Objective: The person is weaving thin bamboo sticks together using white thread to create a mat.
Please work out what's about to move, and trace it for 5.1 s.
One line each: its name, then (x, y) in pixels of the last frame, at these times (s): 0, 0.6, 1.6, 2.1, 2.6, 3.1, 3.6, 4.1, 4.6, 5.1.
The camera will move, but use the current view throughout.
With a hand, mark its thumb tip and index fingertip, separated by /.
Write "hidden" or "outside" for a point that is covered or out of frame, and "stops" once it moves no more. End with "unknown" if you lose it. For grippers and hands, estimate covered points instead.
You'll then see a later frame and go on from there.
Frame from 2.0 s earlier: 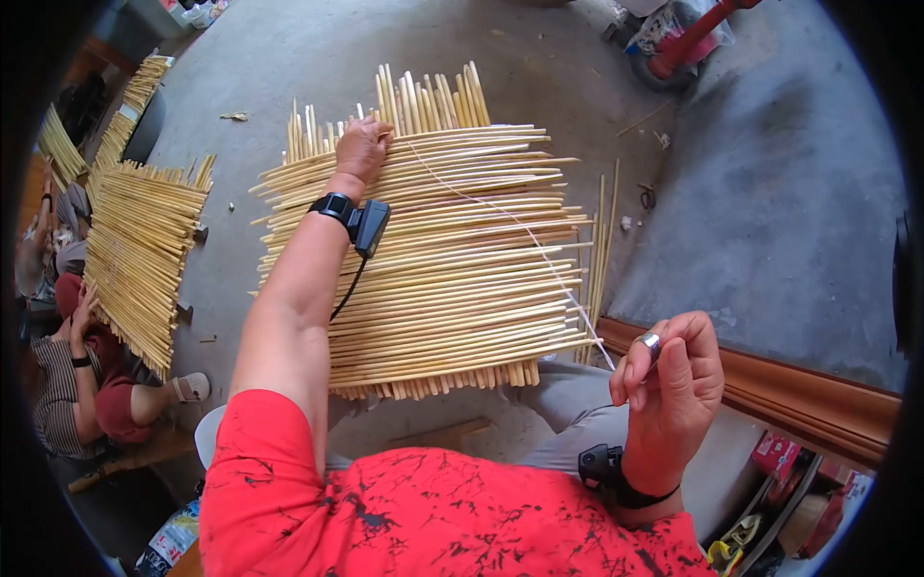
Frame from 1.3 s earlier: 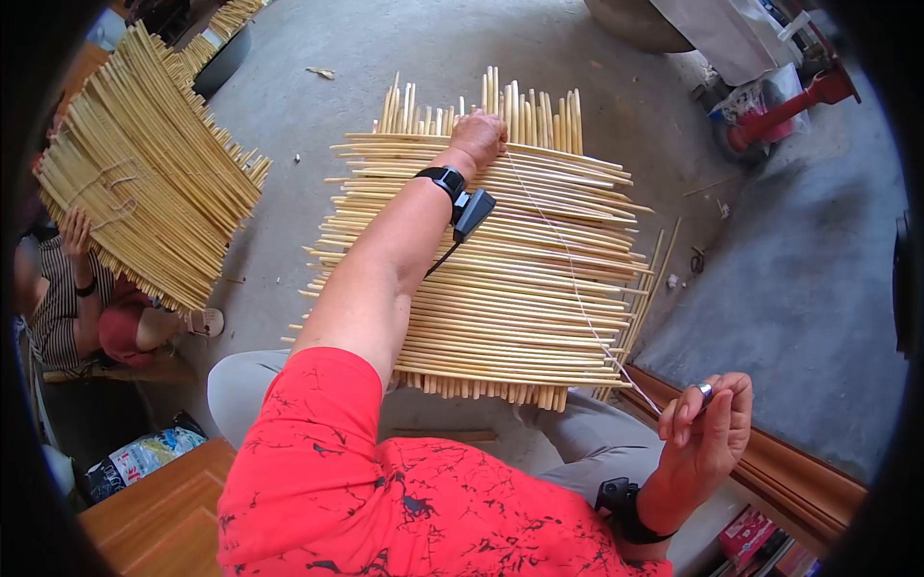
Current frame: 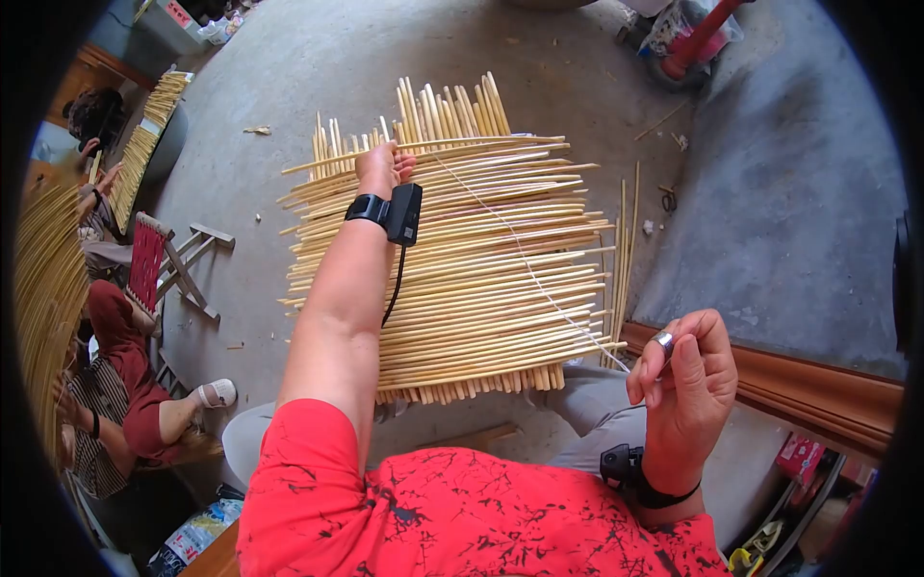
single bamboo stick: (414, 146) (423, 142) (418, 148) (422, 148) (414, 144) (436, 238) (430, 333) stops
white thread with needle: (525, 260) (525, 253) (525, 252) (521, 252) (504, 257) (519, 331) (482, 344) (460, 325) stops
left hand: (392, 138)/(400, 144) (415, 134)/(417, 127) (413, 145)/(413, 142) (418, 146)/(420, 142) (419, 139)/(416, 136) (428, 237)/(415, 235) (410, 338)/(401, 340) (406, 335)/(395, 338) (407, 339)/(394, 344) (409, 339)/(395, 346)
right hand: (691, 330)/(680, 330) (695, 332)/(684, 336) (689, 330)/(678, 335) (689, 327)/(675, 333) (686, 321)/(675, 320) (550, 372)/(541, 373) (457, 397)/(453, 392) (449, 383)/(447, 382) stops

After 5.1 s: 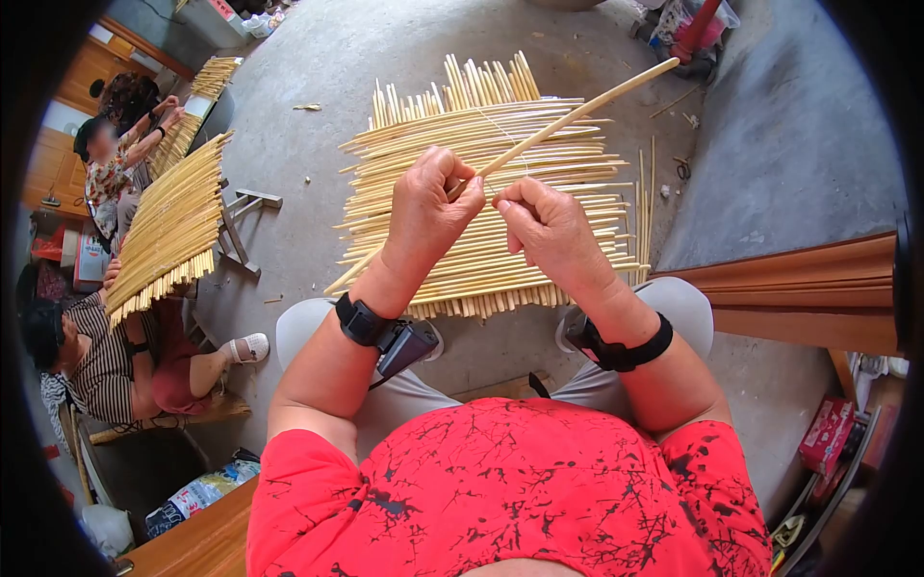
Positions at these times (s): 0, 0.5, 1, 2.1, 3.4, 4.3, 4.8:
single bamboo stick: (487, 172) (487, 170) (480, 171) (421, 261) (440, 260) (476, 216) (460, 200)
left hand: (474, 176)/(463, 179) (473, 177)/(462, 180) (480, 183)/(470, 183) (425, 168)/(422, 168) (472, 192)/(466, 195) (499, 221)/(496, 214) (505, 224)/(505, 219)
right hand: (507, 202)/(504, 209) (506, 204)/(507, 208) (504, 203)/(507, 207) (462, 188)/(455, 193) (488, 187)/(487, 192) (511, 206)/(514, 203) (517, 170)/(524, 170)

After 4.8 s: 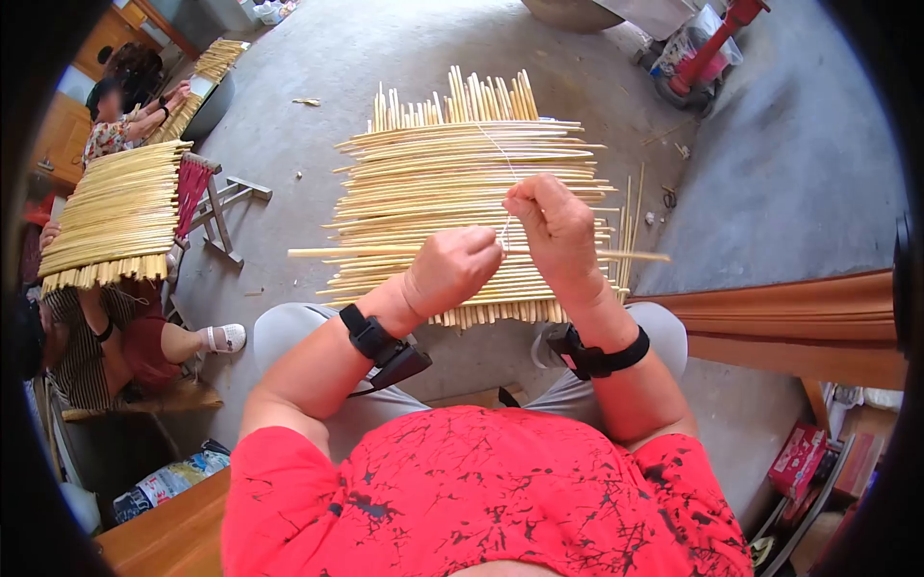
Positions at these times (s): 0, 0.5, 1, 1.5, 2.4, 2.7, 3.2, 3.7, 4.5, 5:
single bamboo stick: (479, 250) (502, 88) (486, 77) (488, 90) (496, 78) (496, 78) hidden hidden hidden hidden
white thread with needle: (511, 176) (572, 181) (586, 172) (599, 186) (605, 169) (610, 165) (598, 182) (583, 230) (582, 247) (577, 248)
left hand: (496, 246)/(497, 242) (479, 151)/(475, 152) (471, 111)/(466, 108) (463, 118)/(463, 117) unknown
right hand: (514, 198)/(521, 200) (706, 251)/(703, 244) (803, 278)/(791, 273) (822, 314)/(815, 291) (815, 257)/(816, 270) (811, 254)/(809, 267) (761, 204)/(751, 197) (751, 211)/(741, 211) (736, 222)/(729, 223) (733, 220)/(725, 220)

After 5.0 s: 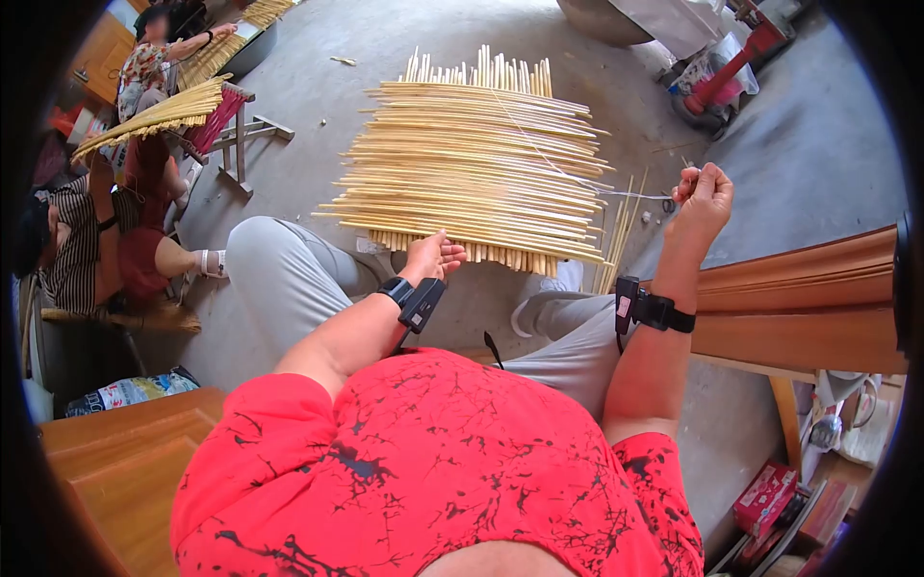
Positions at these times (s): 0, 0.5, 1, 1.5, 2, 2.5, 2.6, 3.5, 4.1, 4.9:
white thread with needle: (566, 173) (562, 171) (573, 164) (567, 169) (560, 185) (541, 188) (542, 181) (559, 159) (555, 139) (567, 113)
threaded bamboo stick mat: (474, 164) (474, 164) (474, 164) (474, 164) (474, 164) (474, 164) (473, 166) (476, 155) (480, 143) (482, 138)
left hand: (441, 224)/(449, 237) (440, 235)/(445, 246) (435, 234)/(436, 242) (465, 248)/(463, 221) (431, 248)/(424, 253) (390, 226)/(364, 221) (421, 227)/(398, 199) (491, 216)/(491, 173) (483, 179)/(493, 165) (492, 148)/(497, 112)
right hand: (711, 160)/(704, 162) (707, 157)/(701, 159) (732, 172)/(725, 172) (721, 162)/(714, 162) (682, 147)/(676, 149) (649, 144)/(645, 150) (666, 142)/(660, 146) (672, 134)/(664, 137) (697, 138)/(689, 140) (723, 164)/(709, 150)

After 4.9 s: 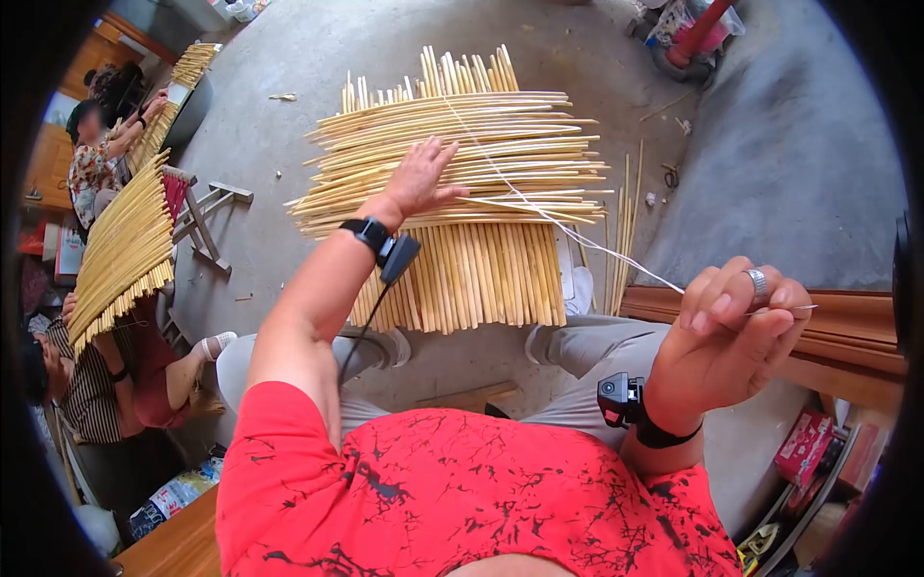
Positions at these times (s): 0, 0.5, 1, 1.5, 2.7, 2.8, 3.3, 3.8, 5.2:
white thread with needle: (552, 219) (561, 200) (562, 185) (551, 223) (582, 248) (587, 285) (576, 398) (362, 361) (297, 319)
threaded bamboo stick mat: (450, 159) (450, 146) (438, 132) (440, 134) (449, 151) (448, 146) (399, 106) (310, 175) (272, 242)
bunch of loose bamboo sticks: (459, 252) (459, 252) (459, 252) (459, 252) (459, 252) (459, 252) (459, 252) (459, 252) (444, 205)
left hand: (462, 187)/(458, 139) (452, 179)/(474, 159) (429, 124)/(420, 87) (426, 116)/(427, 102) (451, 169)/(442, 130) (451, 161)/(441, 129) (395, 109)/(387, 90) (233, 201)/(250, 167) (227, 244)/(243, 224)
right hand: (792, 326)/(776, 288) (809, 331)/(798, 296) (818, 358)/(800, 345) (828, 357)/(809, 344) (824, 397)/(807, 370) (813, 461)/(802, 421) unknown

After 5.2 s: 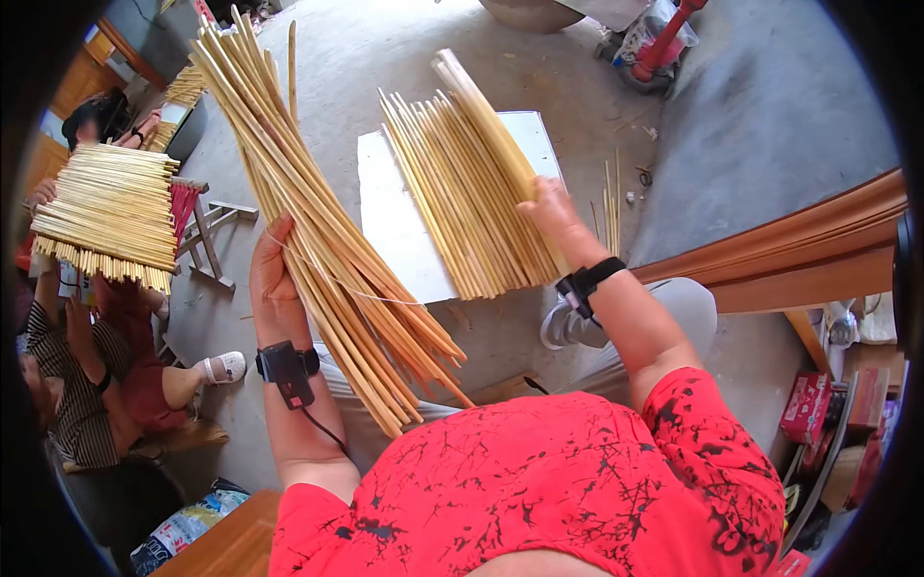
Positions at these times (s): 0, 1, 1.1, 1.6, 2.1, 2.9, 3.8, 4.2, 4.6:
white thread with needle: (354, 291) (352, 286) (352, 288) (360, 280) (361, 282) (393, 257) hidden hidden hidden
threaded bamboo stick mat: (310, 231) (320, 216) (321, 215) (328, 215) (327, 223) (364, 210) (442, 215) (450, 226) (477, 208)
bunch of loose bamboo sticks: (476, 195) (467, 185) (466, 187) (575, 111) (703, 116) (677, 156) stops
left hand: (287, 211)/(300, 197) (298, 205)/(316, 196) (298, 204)/(317, 195) (307, 203)/(323, 197) (305, 205)/(319, 202) (334, 185)/(346, 184) (435, 190)/(433, 193) (441, 199)/(433, 202) (460, 186)/(458, 194)
right hand: (521, 200)/(539, 179) (467, 204)/(497, 177) (467, 204)/(490, 184) (567, 128)/(579, 113) (668, 132)/(678, 129) (645, 163)/(645, 169) (564, 234)/(556, 215) (491, 220)/(498, 209) (468, 220)/(491, 198)

